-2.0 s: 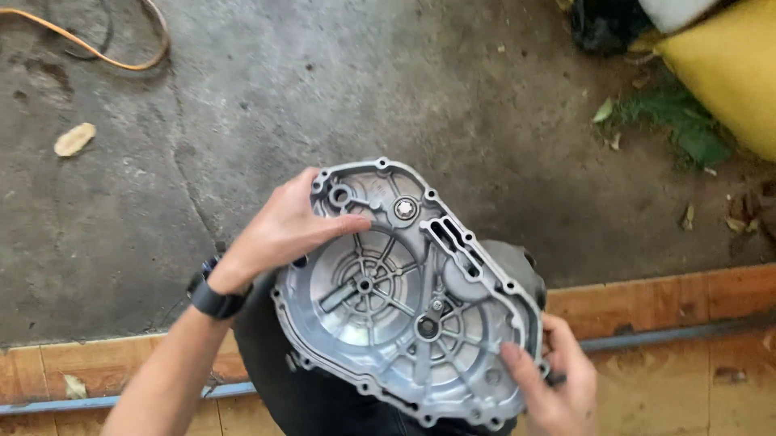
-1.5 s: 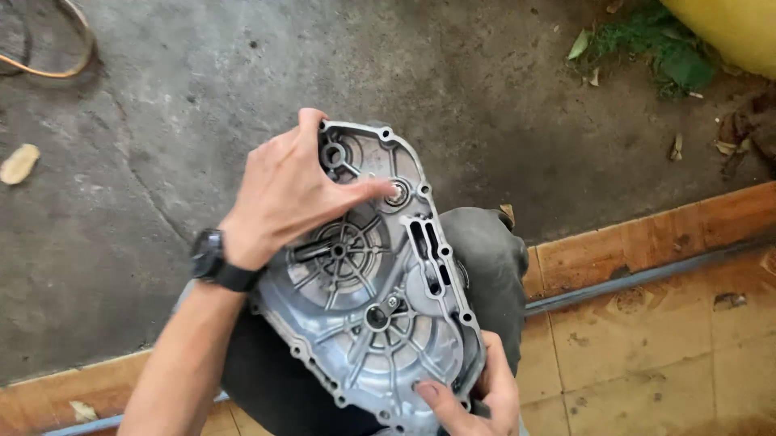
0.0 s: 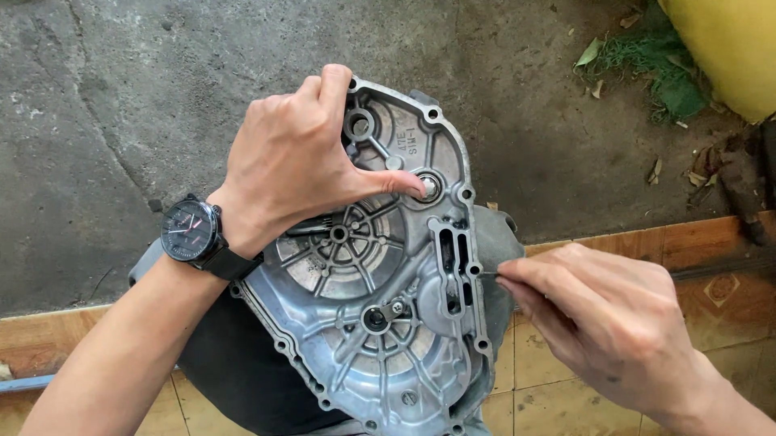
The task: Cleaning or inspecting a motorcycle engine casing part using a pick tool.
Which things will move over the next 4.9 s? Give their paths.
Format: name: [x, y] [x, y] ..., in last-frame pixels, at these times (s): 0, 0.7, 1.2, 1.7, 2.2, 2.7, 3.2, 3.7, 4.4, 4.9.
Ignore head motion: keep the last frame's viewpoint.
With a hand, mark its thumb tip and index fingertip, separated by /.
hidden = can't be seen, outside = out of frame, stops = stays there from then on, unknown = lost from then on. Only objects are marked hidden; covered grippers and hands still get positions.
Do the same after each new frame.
silver engine casing cover: [370, 264] [371, 260] [370, 261] [378, 262] [385, 259] [383, 260] [389, 257] [389, 259] [389, 248] [392, 245]
thin dark pick tool: [497, 275] [504, 278] [506, 298] [516, 357] [527, 349] [520, 357] [519, 374] [493, 399] [504, 384] [511, 368]
left hand: [413, 193]/[335, 100] [418, 189]/[337, 98] [417, 190]/[337, 96] [416, 186]/[338, 99] [412, 179]/[338, 112] [412, 175]/[334, 112] [413, 173]/[330, 108] [416, 174]/[329, 100] [415, 174]/[340, 85] [410, 164]/[323, 104]
right hand: [512, 288]/[517, 268] [514, 293]/[520, 276] [513, 309]/[524, 296] [526, 362]/[534, 345] [535, 352]/[546, 337] [531, 362]/[537, 349] [530, 370]/[538, 360] [518, 400]/[519, 389] [512, 385]/[521, 375] [520, 370]/[529, 360]

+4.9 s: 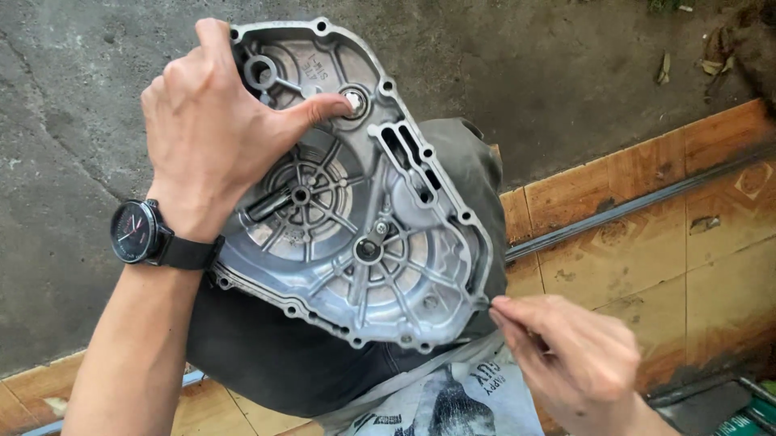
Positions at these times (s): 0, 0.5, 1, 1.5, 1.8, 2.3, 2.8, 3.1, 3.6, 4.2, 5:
silver engine casing cover: [343, 203] [346, 202] [346, 199] [347, 198] [345, 197] [347, 198] [341, 194] [326, 182] [289, 224] [294, 231] [289, 237]
thin dark pick tool: [490, 305] [494, 313] [490, 324] [485, 332] [494, 318] [498, 311] [510, 252] [491, 216] [465, 193] [493, 198] [524, 225]
left hand: [338, 113]/[224, 69] [334, 109]/[217, 60] [334, 107]/[219, 61] [333, 107]/[219, 55] [333, 103]/[220, 47] [338, 104]/[221, 53] [322, 98]/[174, 58] [302, 78]/[117, 35] [200, 175]/[84, 160] [418, 211]/[395, 139] [419, 213]/[390, 156]
right hand: [501, 305]/[506, 293] [502, 309]/[508, 301] [501, 316]/[502, 310] [493, 324]/[500, 320] [496, 325]/[501, 318] [500, 318]/[506, 310] [503, 262]/[515, 234] [481, 219]/[481, 204] [451, 207]/[458, 189] [476, 214]/[483, 189] [519, 225]/[523, 204]

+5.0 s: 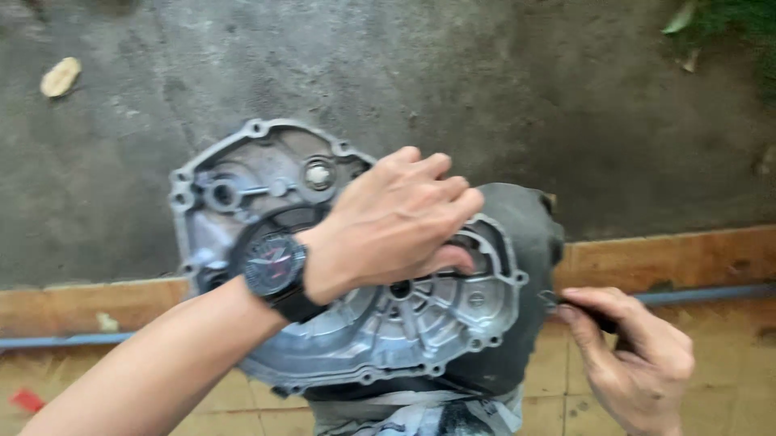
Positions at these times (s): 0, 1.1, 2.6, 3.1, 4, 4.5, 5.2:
silver engine casing cover: [339, 266] [326, 256] stops
thin dark pick tool: [576, 306] [523, 286] [522, 294] [523, 290] [522, 308] stops
left hand: [469, 273]/[454, 210] [461, 272]/[480, 214] stops
right hand: [570, 304]/[581, 285] [531, 293]/[537, 280] [529, 302]/[531, 291] [525, 298]/[531, 285] [530, 310]/[532, 297] [527, 317]/[534, 302] [526, 320]/[537, 306]

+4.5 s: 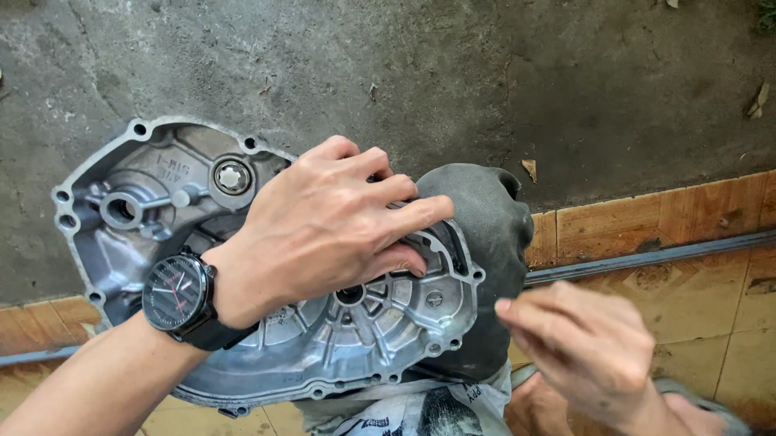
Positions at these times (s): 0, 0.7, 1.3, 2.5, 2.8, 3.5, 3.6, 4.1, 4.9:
thin dark pick tool: [496, 310] [497, 305] [489, 322] [489, 321] [491, 311] [486, 324] [490, 312] [482, 326] [491, 313]
left hand: [422, 272]/[444, 204] [423, 267]/[440, 205] [426, 263]/[437, 200] [425, 264]/[435, 198] [423, 265]/[435, 196] [425, 262]/[437, 192] stops
right hand: [503, 311]/[507, 296] [503, 313]/[512, 299] [498, 325]/[504, 314] [498, 324]/[504, 316] [498, 321]/[503, 312] [495, 326]/[505, 320] [496, 322]/[504, 312] stops

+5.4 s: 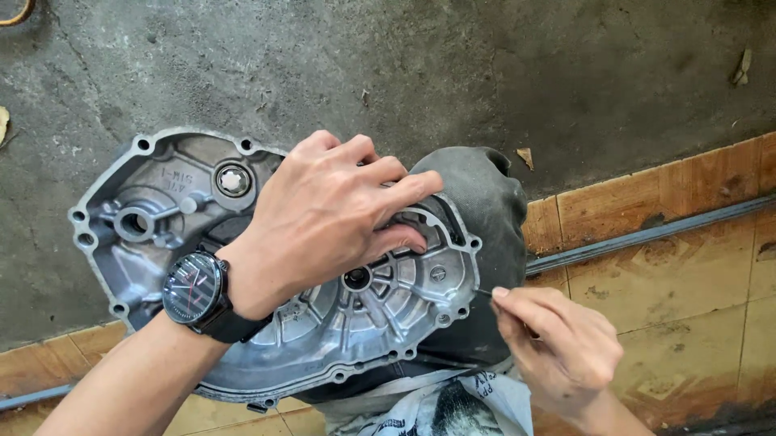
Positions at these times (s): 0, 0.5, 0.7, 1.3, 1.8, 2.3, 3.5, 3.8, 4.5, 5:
silver engine casing cover: [272, 265] [272, 266] [273, 265] [274, 264] [272, 268] [271, 268] [284, 276] [274, 270] [268, 268] [268, 267]
thin dark pick tool: [491, 294] [494, 290] [493, 301] [476, 322] [496, 277] [495, 285] [491, 256] [477, 253] [480, 245] [482, 255]
left hand: [424, 247]/[434, 180] [422, 249]/[432, 183] [426, 248]/[433, 182] [426, 248]/[436, 181] [426, 250]/[431, 184] [425, 252]/[432, 185] [422, 279]/[409, 218] [417, 283]/[408, 220] [417, 278]/[414, 213] [419, 275]/[411, 213]
right hand: [496, 305]/[504, 297] [498, 306]/[502, 296] [496, 309]/[502, 301] [486, 314]/[490, 306] [502, 285]/[509, 277] [500, 299]/[502, 289] [510, 253]/[511, 233] [488, 249]/[488, 234] [489, 249]/[492, 236] [491, 261]/[498, 246]

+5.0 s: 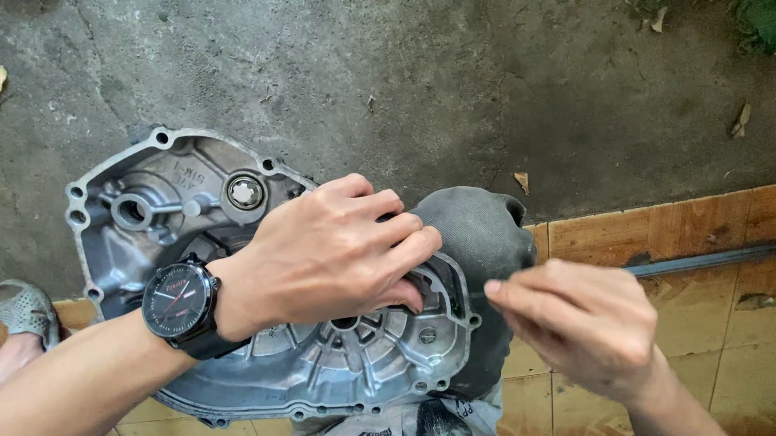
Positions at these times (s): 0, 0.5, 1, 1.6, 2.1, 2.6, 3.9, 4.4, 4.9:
silver engine casing cover: [262, 288] [261, 288] [276, 295] [299, 305] [335, 278] [305, 285] [315, 277] stops
thin dark pick tool: [484, 294] [490, 315] [522, 262] [493, 280] [500, 375] [501, 358] [469, 255] [471, 257] [480, 258]
left hand: [418, 309]/[417, 244] [418, 307]/[414, 245] [417, 315]/[457, 219] [174, 266]/[148, 206] [277, 142]/[303, 115] [363, 129]/[265, 107] [376, 118]/[273, 107] stops
right hand: [492, 301]/[502, 289] [499, 315]/[506, 302] [488, 274]/[515, 234] [453, 284]/[467, 250] [477, 370]/[498, 346] [499, 364]/[496, 333] [486, 256]/[492, 247] [486, 259]/[494, 251] [496, 257]/[504, 248]

